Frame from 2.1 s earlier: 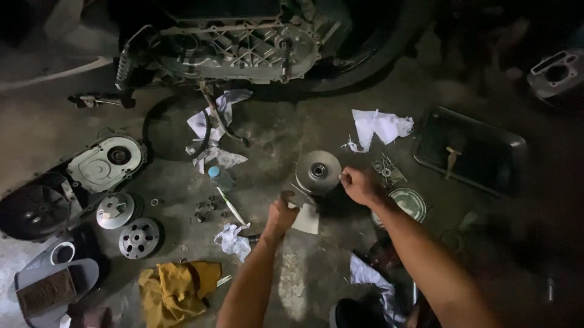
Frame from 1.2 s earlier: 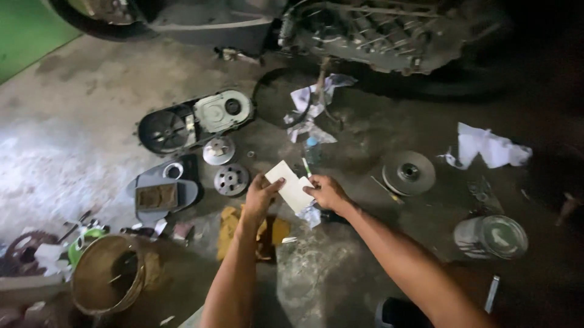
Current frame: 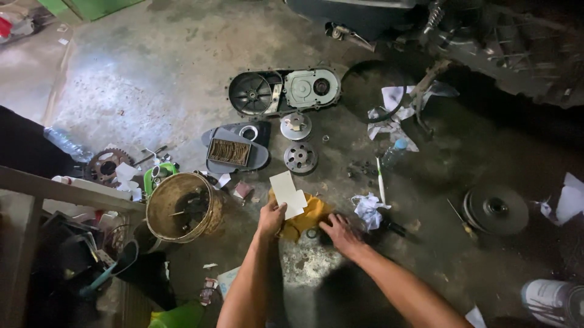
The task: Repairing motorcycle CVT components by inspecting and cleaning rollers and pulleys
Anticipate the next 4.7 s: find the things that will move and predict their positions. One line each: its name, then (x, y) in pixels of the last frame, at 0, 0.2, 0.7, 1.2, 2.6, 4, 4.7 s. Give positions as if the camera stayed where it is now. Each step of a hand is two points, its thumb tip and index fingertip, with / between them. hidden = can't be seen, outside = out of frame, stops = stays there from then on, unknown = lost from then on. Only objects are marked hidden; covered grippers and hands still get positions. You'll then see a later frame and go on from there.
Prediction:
cream-white card sheet: (287, 193) (289, 190) (297, 182) (299, 174) (307, 168) (270, 174) (271, 177)
green-handled scissors: (313, 233) (313, 233) (336, 218) (340, 222) (347, 160) (310, 197) (309, 199)
yellow cloth: (302, 217) (302, 215) (272, 216) stops
left hand: (285, 204)/(284, 203) (287, 202)/(284, 200) (294, 192)/(292, 187) (290, 182)/(291, 175) (319, 165)/(321, 170) (285, 177)/(283, 174) (286, 180)/(283, 178)
right hand: (331, 231)/(320, 222) (331, 236)/(318, 225) (332, 241)/(333, 227) (341, 238)/(345, 233) (333, 171)/(354, 159) (319, 211)/(312, 199) (319, 212)/(311, 203)

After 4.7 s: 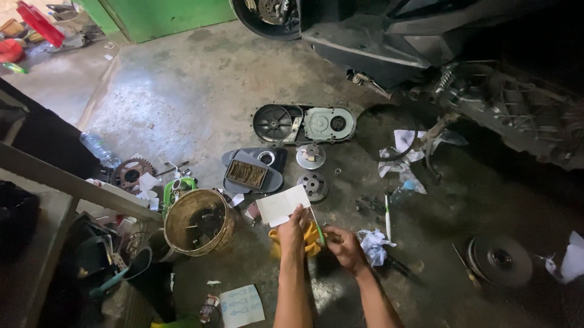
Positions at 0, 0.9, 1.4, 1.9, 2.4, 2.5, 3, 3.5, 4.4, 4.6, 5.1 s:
cream-white card sheet: (284, 204) (285, 204) (289, 205) (290, 207) (293, 208) (293, 208) (294, 210) (297, 213) (303, 222) (296, 220) (283, 214)
left hand: (298, 209)/(294, 207) (299, 210)/(297, 208) (302, 212)/(301, 210) (304, 214)/(304, 212) (306, 214)/(306, 213) (306, 215)/(306, 213) (308, 218)/(307, 215) (310, 220)/(311, 219) (315, 230)/(315, 228) (309, 226)/(310, 225) (296, 216)/(292, 215)

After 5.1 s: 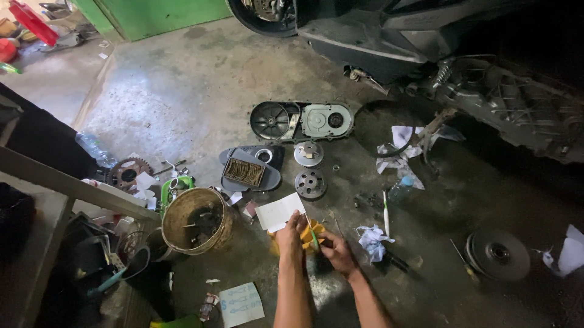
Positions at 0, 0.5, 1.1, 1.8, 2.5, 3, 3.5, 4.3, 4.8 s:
cream-white card sheet: (280, 211) (281, 211) (282, 211) (287, 212) (291, 213) (293, 214) (296, 215) stops
green-handled scissors: (313, 234) (313, 234) (313, 235) (316, 232) (319, 230) (320, 230) stops
left hand: (293, 214)/(290, 212) (295, 214)/(290, 213) (295, 214)/(290, 212) (300, 217)/(296, 215) (304, 218)/(302, 216) (307, 219)/(307, 218) (308, 221)/(310, 219) stops
right hand: (319, 248)/(314, 237) (321, 247)/(315, 236) (321, 247)/(315, 236) (320, 244)/(316, 235) (326, 243)/(320, 233) stops

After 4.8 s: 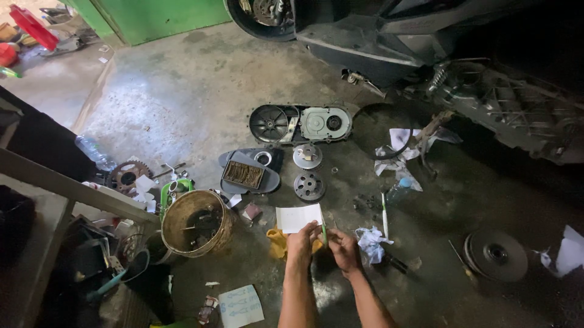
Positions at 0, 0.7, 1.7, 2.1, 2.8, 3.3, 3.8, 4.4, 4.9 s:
cream-white card sheet: (299, 218) (279, 214) (283, 216) (285, 216) (291, 217) (293, 218) (295, 218) (298, 221) (286, 224)
green-handled scissors: (324, 231) (311, 236) (313, 236) (314, 235) (318, 234) stops
left hand: (311, 225)/(312, 223) (292, 218)/(292, 217) (296, 219)/(295, 218) (298, 220)/(299, 219) (305, 223)/(306, 221) (306, 223)/(309, 222) (308, 224)/(311, 223) (310, 228)/(313, 226) (299, 227)/(302, 226)
right hand: (325, 241)/(322, 234) (315, 248)/(311, 239) (318, 247)/(314, 240) (319, 247)/(314, 237) (322, 243)/(318, 236) (323, 243)/(319, 236) (325, 244)/(319, 236) (324, 243)/(320, 237) (324, 247)/(324, 237)

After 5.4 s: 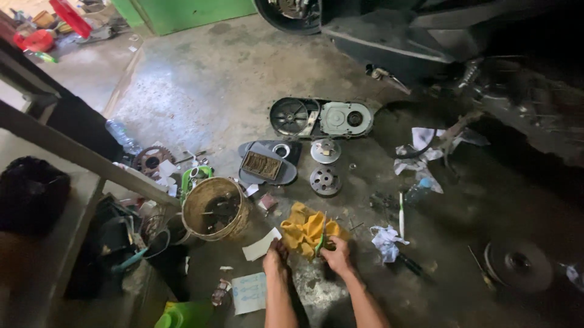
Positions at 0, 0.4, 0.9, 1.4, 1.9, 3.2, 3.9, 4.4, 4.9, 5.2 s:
cream-white card sheet: (261, 245) (242, 262) stops
green-handled scissors: (322, 239) (299, 240) (284, 264) (277, 259) (270, 254) stops
thin white card strip: hidden hidden hidden hidden hidden (339, 221) (338, 206) (350, 189) (357, 188) (359, 190)
left hand: (275, 240)/(279, 241) (249, 260)/(241, 277) (250, 260)/(251, 256) (268, 242)/(268, 242) (331, 225)/(328, 222) (344, 224)/(339, 223) (338, 215)/(339, 214) (349, 200)/(345, 193) (356, 200)/(351, 190) (358, 201)/(352, 191)
right hand: (321, 249)/(322, 240) (298, 251)/(299, 244) (291, 273)/(293, 268) (291, 252)/(291, 245) (373, 240)/(371, 230) (384, 227)/(384, 224) (372, 210)/(371, 202) (356, 199)/(356, 190) (359, 199)/(358, 189) (360, 198)/(360, 191)

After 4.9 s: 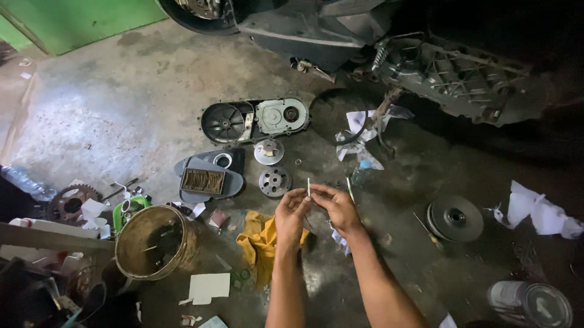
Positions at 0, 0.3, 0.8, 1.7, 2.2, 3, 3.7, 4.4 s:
thin white card strip: (308, 187) (311, 188) (318, 191) (320, 197) (319, 198) (322, 203) (299, 193) (309, 190)
left hand: (310, 198)/(304, 189) (312, 199)/(305, 190) (316, 202)/(310, 193) (313, 208)/(310, 200) (312, 211)/(314, 198) (315, 214)/(318, 199) (303, 201)/(297, 187) (308, 197)/(300, 185)
right hand: (312, 197)/(310, 187) (314, 196)/(311, 189) (316, 192)/(318, 189) (321, 195)/(322, 192) (323, 195)/(321, 193) (325, 200)/(322, 197) (312, 196)/(306, 183) (308, 196)/(308, 184)

